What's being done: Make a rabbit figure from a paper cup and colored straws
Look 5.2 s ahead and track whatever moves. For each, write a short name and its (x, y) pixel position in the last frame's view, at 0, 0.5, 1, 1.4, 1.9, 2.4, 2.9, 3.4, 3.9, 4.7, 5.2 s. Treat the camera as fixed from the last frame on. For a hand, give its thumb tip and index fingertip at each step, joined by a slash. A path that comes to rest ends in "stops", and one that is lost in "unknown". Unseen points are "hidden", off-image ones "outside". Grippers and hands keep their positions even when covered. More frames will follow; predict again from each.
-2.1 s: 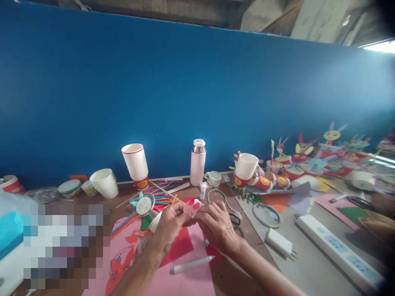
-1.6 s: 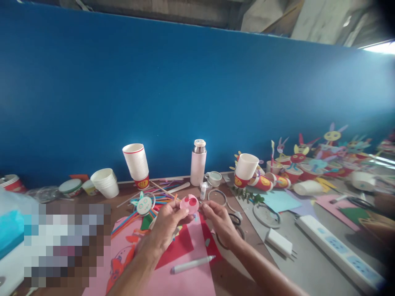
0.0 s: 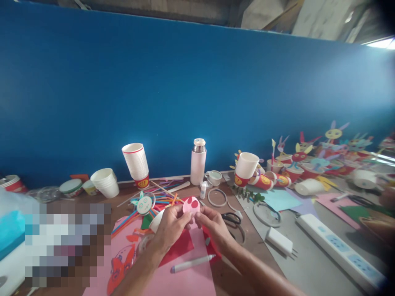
black-handled scissors: (227, 217) (227, 217) (218, 222) (216, 218) (223, 209) (184, 225) stops
small pink paper cutout: (191, 206) (192, 207) (180, 200) (176, 197) (171, 195) (172, 195) (176, 198) stops
left hand: (195, 211)/(196, 214) (197, 210)/(196, 214) (184, 203)/(185, 204) (179, 200)/(181, 198) (174, 198)/(176, 196) (177, 200)/(174, 200) (184, 203)/(182, 202) stops
right hand: (198, 212)/(198, 221) (196, 213)/(197, 220) (211, 207)/(208, 210) (224, 220)/(221, 212) (224, 215)/(219, 204) (191, 235)/(185, 223) (190, 237)/(183, 222) (190, 236)/(184, 223) (190, 236)/(185, 223) stops

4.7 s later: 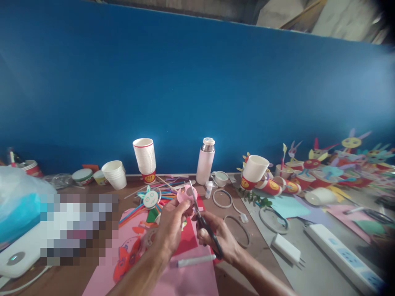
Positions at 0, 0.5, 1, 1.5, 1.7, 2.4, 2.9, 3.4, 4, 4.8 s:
left hand: (192, 200)/(193, 199) (192, 201)/(192, 201) (193, 201)/(194, 202) (193, 202)/(194, 202) (192, 201)/(193, 202) (194, 203)/(196, 202) (191, 204)/(191, 206) (190, 204)/(191, 205) (188, 208)/(185, 213) (186, 208)/(184, 214)
right hand: (199, 234)/(193, 222) (199, 232)/(193, 222) (200, 232)/(193, 220) (201, 233)/(193, 222) (200, 232)/(193, 222) (200, 236)/(193, 222) (198, 238)/(194, 226) (199, 237)/(194, 228) (198, 239)/(194, 230) (202, 242)/(197, 231)

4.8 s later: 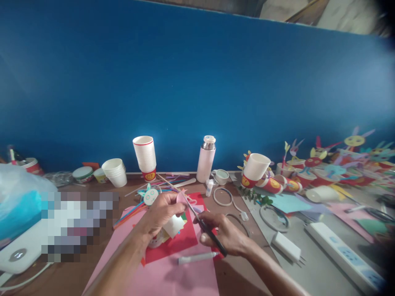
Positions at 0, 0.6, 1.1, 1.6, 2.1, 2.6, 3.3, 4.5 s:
black-handled scissors: (201, 222) (214, 202) (210, 209) (213, 208) (220, 202) (219, 204) (202, 218) (201, 217)
small pink paper cutout: (181, 199) (181, 199) (195, 213) (200, 212) (207, 205) (206, 206) (184, 190) (189, 195)
left hand: (186, 207)/(184, 212) (187, 205)/(184, 210) (199, 223)/(197, 227) unknown
right hand: (202, 240)/(197, 229) (208, 216)/(209, 209) (201, 224)/(203, 210) (206, 221)/(206, 209) (209, 211)/(214, 203) (206, 213)/(212, 205) (198, 232)/(196, 222) (198, 231)/(196, 221)

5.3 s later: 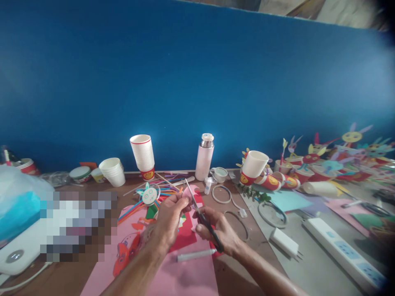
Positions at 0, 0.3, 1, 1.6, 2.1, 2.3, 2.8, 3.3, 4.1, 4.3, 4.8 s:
black-handled scissors: (199, 215) (199, 215) (200, 216) (200, 216) (201, 218) (201, 218) (204, 219) (205, 218) (212, 204) (211, 205) (207, 214)
small pink paper cutout: (188, 194) (188, 195) (187, 196) (187, 197) (186, 198) (186, 198) (186, 200) (186, 201) (193, 208) (199, 217) hidden
left hand: (191, 199)/(189, 202) (189, 198)/(189, 200) (189, 200)/(189, 201) (190, 201)/(189, 204) (189, 202)/(188, 204) (189, 203)/(188, 205) (189, 205)/(189, 206) (189, 205)/(189, 206) (195, 210)/(192, 214) (200, 220)/(198, 225) (201, 228)/(199, 231)
right hand: (195, 229)/(195, 220) (195, 232)/(195, 221) (195, 232)/(196, 223) (195, 233)/(195, 222) (197, 232)/(197, 224) (199, 234)/(198, 225) (203, 234)/(201, 228) (202, 233)/(202, 226) (208, 224)/(207, 207) (202, 225)/(206, 209) (209, 227)/(201, 214)

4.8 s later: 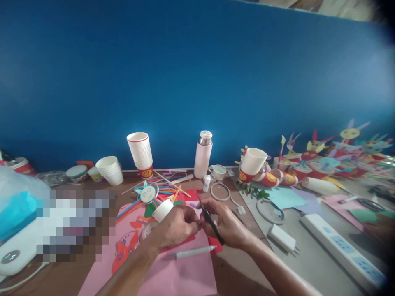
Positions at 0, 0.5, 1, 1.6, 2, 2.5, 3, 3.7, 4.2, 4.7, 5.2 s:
black-handled scissors: (206, 212) (204, 212) (204, 212) (214, 197) (215, 197) (205, 204) (196, 216) stops
small pink paper cutout: hidden hidden hidden (203, 209) (204, 208) (192, 199) (188, 196) stops
left hand: (199, 226)/(198, 229) (197, 226)/(197, 230) (198, 227)/(198, 230) (204, 207)/(205, 212) (203, 207)/(203, 212) (193, 201)/(191, 203) (187, 199)/(186, 198) stops
right hand: (207, 225)/(199, 212) (208, 225)/(200, 213) (209, 228)/(197, 215) (206, 211)/(209, 200) (205, 209)/(210, 204) (198, 213)/(199, 205) (191, 227)/(192, 220) stops

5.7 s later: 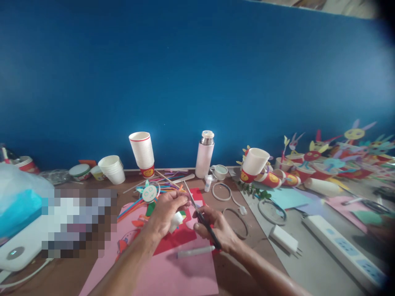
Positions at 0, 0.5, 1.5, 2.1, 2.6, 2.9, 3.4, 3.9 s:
black-handled scissors: (199, 215) (200, 218) (212, 204) (204, 211) (208, 210) (209, 204) (208, 210) (198, 219)
small pink paper cutout: (188, 198) (186, 199) (188, 201) (194, 207) (200, 212) (203, 215) (185, 194) (172, 184)
left hand: (189, 198)/(190, 198) (187, 200)/(188, 200) (190, 202)/(189, 205) (195, 227)/(198, 229) (198, 224)/(203, 226) (204, 218)/(203, 224) (186, 194)/(185, 203) (174, 183)/(174, 188)
right hand: (194, 226)/(195, 220) (195, 229)/(195, 222) (208, 218)/(209, 210) (209, 225)/(198, 212) (210, 219)/(203, 209) (209, 216)/(202, 206) (203, 219)/(202, 211) (199, 233)/(195, 225)

